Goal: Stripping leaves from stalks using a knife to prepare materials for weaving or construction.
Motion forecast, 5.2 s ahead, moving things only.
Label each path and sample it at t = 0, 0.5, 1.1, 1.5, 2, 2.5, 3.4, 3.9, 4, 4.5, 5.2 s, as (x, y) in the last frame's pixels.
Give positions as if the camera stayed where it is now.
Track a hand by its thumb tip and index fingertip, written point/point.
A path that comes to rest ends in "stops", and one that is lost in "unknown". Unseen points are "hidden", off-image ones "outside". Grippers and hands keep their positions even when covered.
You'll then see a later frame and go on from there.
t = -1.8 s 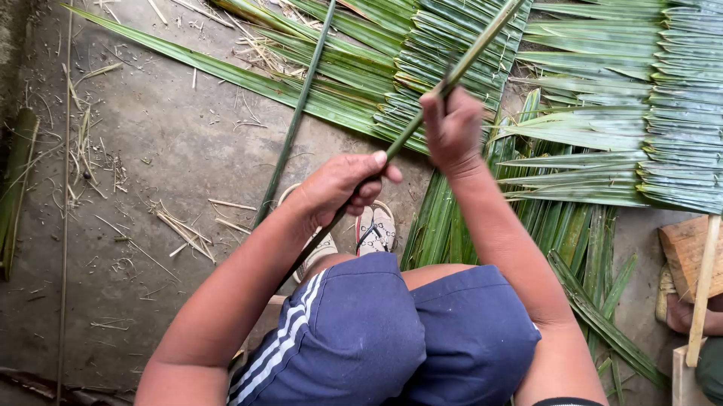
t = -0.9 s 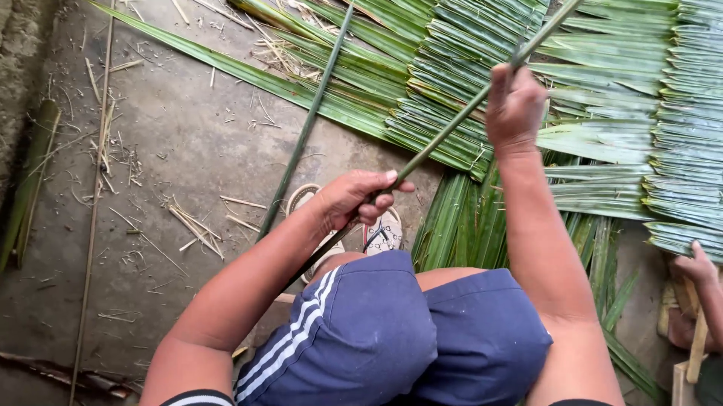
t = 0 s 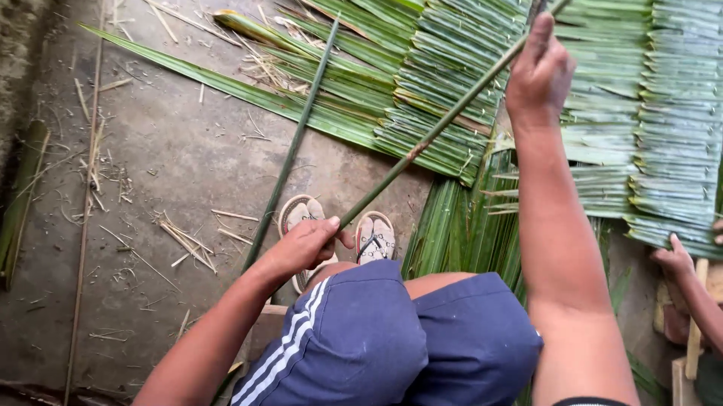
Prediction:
small knife with wooden handle: (532, 20) (489, 56) (462, 89) (441, 105) (428, 150) (449, 150) (502, 73) (485, 103) (488, 92) (447, 125) (429, 135)
long green palm stalk: (395, 171) (400, 167) (410, 161) (405, 162) (394, 155) (406, 160) (407, 172) (416, 167) (417, 167) (411, 167) (407, 166)
left hand: (338, 219)/(352, 249) (356, 223)/(351, 246) (367, 214)/(361, 237) (376, 210)/(369, 236) (384, 151)/(397, 187) (393, 162)/(404, 196) (334, 238)/(320, 254) (338, 237)/(330, 251) (342, 235)/(329, 249) (374, 247)/(344, 241) (418, 206)/(394, 194)
right hand: (545, 21)/(520, 66) (487, 67)/(471, 99) (467, 100)/(439, 131) (448, 103)/(421, 154) (418, 117)/(406, 120) (430, 114)/(428, 144) (503, 82)/(490, 113) (498, 88)/(468, 137) (483, 93)/(468, 134) (436, 128)/(442, 157) (425, 138)/(428, 162)

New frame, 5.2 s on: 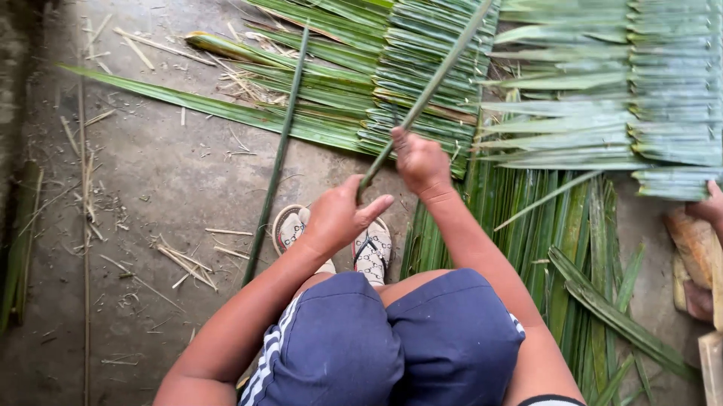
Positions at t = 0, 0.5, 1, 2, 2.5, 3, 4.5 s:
small knife with wooden handle: (398, 126) (495, 22) (386, 132) (368, 148) (373, 179) (353, 161) (370, 161)
long green palm stalk: (378, 161) (395, 155) (405, 123) (400, 102) (398, 110) (393, 109) (408, 117)
left hand: (390, 200)/(369, 190) (292, 279)/(284, 281) (321, 231)/(312, 232) (332, 192)/(356, 203) (330, 187)/(347, 210) (330, 183)/(339, 198) (345, 167)/(370, 175)
right hand: (392, 131)/(403, 154) (491, 30)/(481, 74) (376, 139)/(397, 161) (361, 157)/(377, 177) (368, 154)/(369, 196) (347, 174)/(371, 184) (367, 162)/(378, 194)

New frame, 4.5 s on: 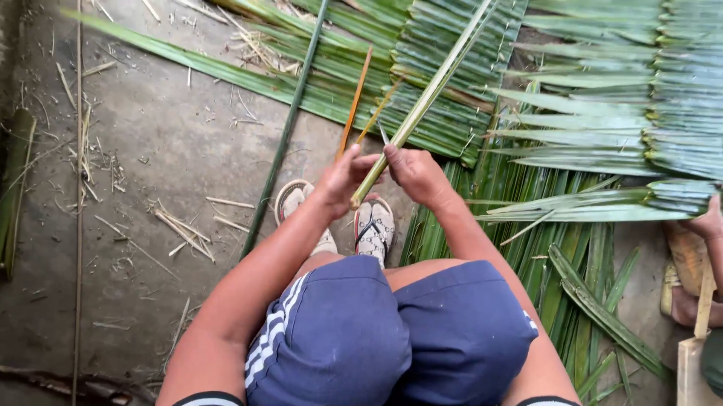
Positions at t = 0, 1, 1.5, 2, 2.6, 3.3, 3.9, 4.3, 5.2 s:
small knife with wooden handle: (386, 142) (379, 172) (380, 181) (363, 191) (385, 211) (390, 220) (392, 222) (398, 224) (401, 223)
long green palm stalk: (425, 101) (425, 102) (411, 79) (417, 91) (409, 90) (409, 90) (409, 90) (409, 90) (413, 85)
thin split stalk strip: hidden hidden (438, 116) (424, 110) (298, 166) (184, 217) (187, 247) (169, 226) (135, 185)
orange-brown stalk peel: (355, 104) (332, 116) stops
left hand: (359, 146)/(383, 158) (400, 130)/(404, 147) (366, 142)/(368, 152) (393, 143)/(389, 150) (263, 109)/(257, 90) (162, 292)/(162, 295) (173, 295)/(136, 288) (155, 279)/(145, 287) (340, 196)/(339, 183)
right hand: (384, 143)/(391, 178) (381, 177)/(390, 210) (383, 187)/(405, 222) (360, 188)/(383, 215) (375, 222)/(384, 237) (375, 223)/(384, 239) (376, 229)/(384, 244) (385, 229)/(392, 243) (386, 224)/(393, 239)

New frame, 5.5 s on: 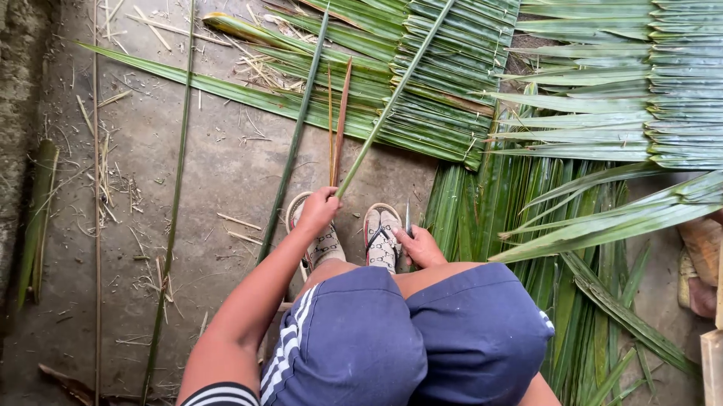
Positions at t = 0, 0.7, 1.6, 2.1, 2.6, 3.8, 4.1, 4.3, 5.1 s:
small knife with wooden handle: (408, 224) (402, 226) (404, 229) (397, 228) (402, 227) (367, 158) (353, 167) (364, 172) (368, 171)
long green palm stalk: (395, 96) (306, 174) (319, 125) (277, 205) (284, 187) (306, 226) (300, 220) (310, 233) (340, 182)
left hand: (337, 200)/(344, 193) (198, 349)/(201, 354) (265, 232)/(262, 223) (201, 375)/(198, 370) (280, 216)/(267, 207) (253, 330)/(247, 315) (228, 307)/(231, 292) (191, 270)/(190, 268) (336, 190)/(334, 176)
right hand: (393, 230)/(400, 242) (387, 229)/(395, 240) (390, 231)/(396, 243) (382, 232)/(392, 242) (388, 234)/(396, 245) (339, 125)/(346, 122) (328, 142)/(329, 144) (342, 147)/(342, 150) (358, 124)/(341, 142)

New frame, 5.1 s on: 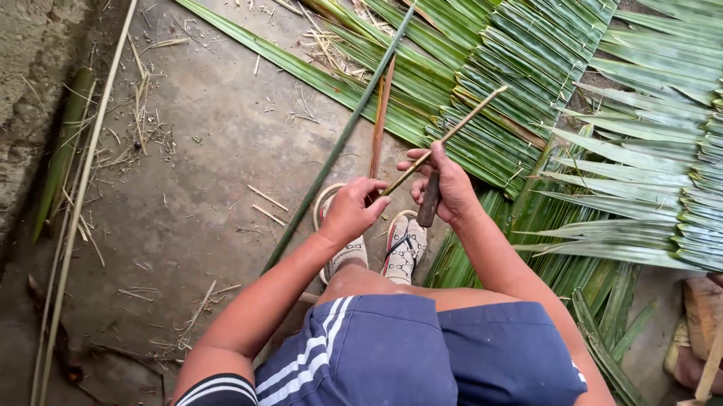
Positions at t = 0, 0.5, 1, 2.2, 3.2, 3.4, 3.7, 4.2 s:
small knife with wooden handle: (432, 189) (486, 153) (494, 114) (500, 112) (476, 112) (482, 119) (470, 136) (448, 143)
long green palm stalk: (390, 189) (392, 200) (395, 212) (396, 209) (400, 204) (406, 200) (415, 190) (429, 170)
left hand: (390, 199)/(390, 184) (381, 214)/(384, 217) (373, 236)/(375, 240) (370, 235)/(377, 243) (383, 225)/(392, 224) (389, 221)/(399, 220) (402, 208)/(409, 203) (412, 190)/(417, 184)
right hand: (436, 141)/(409, 152) (498, 124)/(473, 145) (479, 109)/(475, 122) (474, 117)/(481, 130) (468, 119)/(463, 145) (489, 112)/(455, 149) (469, 130)/(448, 156) (445, 151)/(433, 176)

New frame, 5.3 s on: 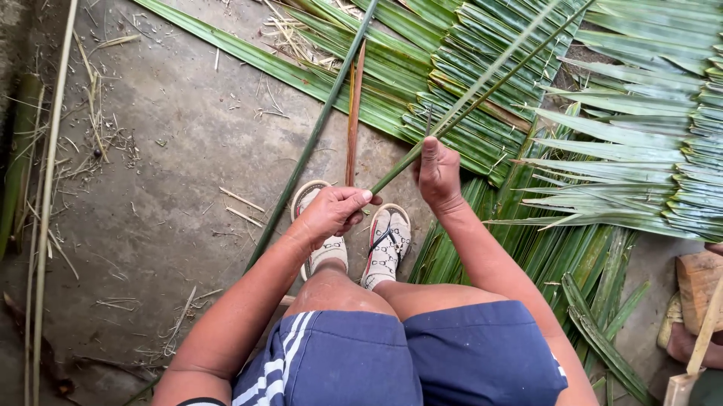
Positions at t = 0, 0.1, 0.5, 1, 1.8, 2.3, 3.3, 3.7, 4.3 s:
small knife with wooden handle: (428, 131) (427, 139) (426, 155) (453, 159) (430, 178) (487, 139) (458, 130) (429, 145) (535, 87)
long green palm stalk: (412, 156) (408, 161) (402, 166) (408, 175) (407, 165) (419, 169) (416, 172) (409, 173) (422, 166)
left hand: (370, 192)/(378, 200) (370, 194)/(376, 200) (368, 191)/(376, 197) (361, 214)/(367, 228) (376, 199)/(379, 207) (342, 230)/(354, 239) (366, 212)/(373, 215) (378, 200)/(385, 201) (328, 228)/(333, 251)
right hand: (428, 140)/(415, 174) (408, 154)/(420, 165) (439, 134)/(413, 170) (498, 114)/(450, 149) (443, 131)/(415, 170) (539, 87)/(517, 97) (450, 139)/(446, 165) (426, 157)/(421, 186) (543, 84)/(520, 105)

